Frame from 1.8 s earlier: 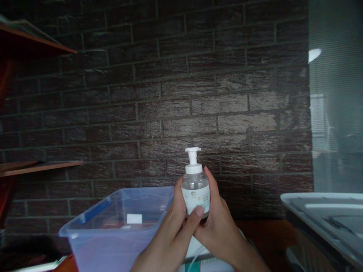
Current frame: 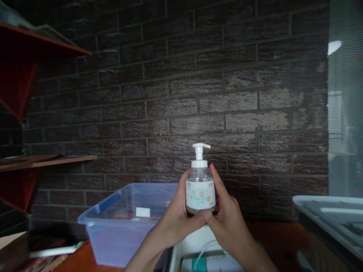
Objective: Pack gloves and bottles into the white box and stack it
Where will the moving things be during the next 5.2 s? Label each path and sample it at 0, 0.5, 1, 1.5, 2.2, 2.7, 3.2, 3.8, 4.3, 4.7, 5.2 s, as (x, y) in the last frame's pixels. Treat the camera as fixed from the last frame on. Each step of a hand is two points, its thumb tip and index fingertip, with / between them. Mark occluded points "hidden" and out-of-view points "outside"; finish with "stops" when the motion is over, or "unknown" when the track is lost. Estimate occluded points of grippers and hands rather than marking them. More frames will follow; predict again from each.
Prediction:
left hand: (211, 211)/(197, 170) (214, 211)/(193, 169) (191, 186)/(195, 169) (211, 209)/(199, 169) (216, 216)/(199, 169) (202, 218)/(197, 170) (202, 215)/(195, 170) (211, 208)/(193, 167) stops

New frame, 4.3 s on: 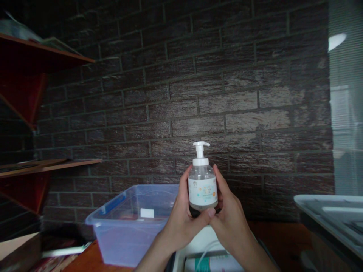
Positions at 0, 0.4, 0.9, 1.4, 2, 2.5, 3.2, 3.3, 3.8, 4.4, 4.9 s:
left hand: (213, 209)/(193, 167) (214, 210)/(193, 168) (213, 209)/(193, 168) (212, 210)/(194, 169) (213, 209)/(196, 169) (213, 210)/(195, 168) (213, 209)/(195, 168) (213, 209)/(195, 168) (211, 206)/(197, 169) (201, 200)/(195, 171) (203, 201)/(194, 170)

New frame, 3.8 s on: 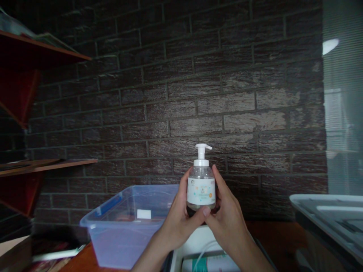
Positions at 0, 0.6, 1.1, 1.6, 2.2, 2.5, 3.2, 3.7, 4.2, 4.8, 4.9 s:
left hand: (209, 206)/(196, 170) (199, 200)/(193, 172) (201, 201)/(192, 170) (206, 200)/(188, 168) (212, 202)/(192, 171) (210, 203)/(195, 171) (207, 202)/(188, 167) (207, 205)/(187, 166) (206, 201)/(187, 166) (205, 198)/(188, 167) (205, 197)/(189, 168)
right hand: (200, 203)/(215, 167) (201, 203)/(211, 169) (204, 206)/(212, 170) (207, 204)/(211, 171) (198, 209)/(210, 171) (199, 204)/(213, 170) (210, 204)/(216, 169) (207, 205)/(216, 169) (207, 204)/(216, 170) (210, 201)/(215, 169) (210, 200)/(212, 170)

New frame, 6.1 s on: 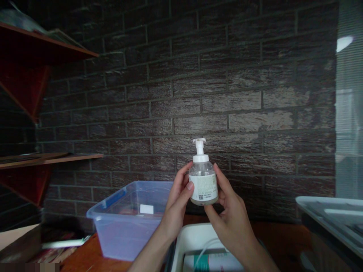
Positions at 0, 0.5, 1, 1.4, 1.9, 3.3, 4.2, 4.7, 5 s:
left hand: (193, 181)/(193, 164) (194, 180)/(194, 165) (194, 181)/(194, 164) (190, 181)/(193, 165) (192, 180)/(193, 163) (214, 201)/(196, 163) (212, 199)/(196, 164) (211, 197)/(197, 164) (210, 197)/(197, 163)
right hand: (207, 203)/(215, 167) (207, 201)/(216, 167) (207, 203)/(216, 167) (206, 201)/(217, 167) (208, 199)/(218, 165) (211, 200)/(220, 165) (213, 198)/(219, 166) (212, 197)/(219, 165) (210, 196)/(219, 165)

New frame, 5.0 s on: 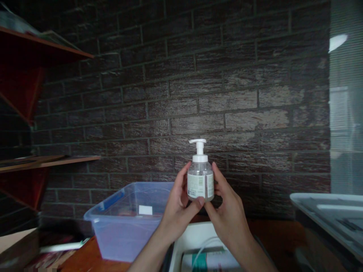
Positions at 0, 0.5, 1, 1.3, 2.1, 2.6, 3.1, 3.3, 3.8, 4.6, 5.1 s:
clear pump bottle with white label: (200, 176) (200, 176) (200, 176) (200, 177) (200, 179) (200, 180) (200, 183) (198, 181) (196, 186) (200, 191) (198, 195)
left hand: (205, 196)/(193, 163) (205, 194)/(194, 164) (205, 194)/(192, 164) (206, 194)/(197, 168) (207, 196)/(201, 175) (199, 192)/(199, 172) (206, 196)/(205, 175) (208, 196)/(204, 178) (208, 200)/(201, 178) (212, 207)/(203, 177) (205, 197)/(201, 175)
right hand: (206, 195)/(214, 165) (206, 194)/(212, 166) (205, 195)/(214, 166) (206, 195)/(212, 166) (204, 197)/(209, 167) (203, 197)/(211, 166) (204, 198)/(208, 168) (204, 198)/(207, 169) (205, 202)/(204, 171) (200, 201)/(199, 181) (201, 206)/(197, 184)

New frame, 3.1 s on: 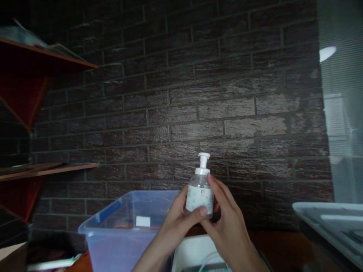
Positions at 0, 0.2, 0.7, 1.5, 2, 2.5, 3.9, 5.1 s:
clear pump bottle with white label: (200, 190) (198, 188) (196, 193) (201, 198) (199, 203) (198, 202) (198, 209) (209, 229)
left hand: (207, 204)/(206, 182) (209, 204)/(204, 184) (209, 208)/(202, 184) (213, 215)/(203, 184) (206, 205)/(202, 182) (216, 218)/(202, 186) unknown
right hand: (204, 206)/(209, 175) (205, 206)/(207, 176) (206, 210)/(204, 177) (201, 209)/(200, 187) (202, 214)/(197, 191) (207, 217)/(200, 195) (198, 229)/(196, 200) (220, 191)/(216, 177)

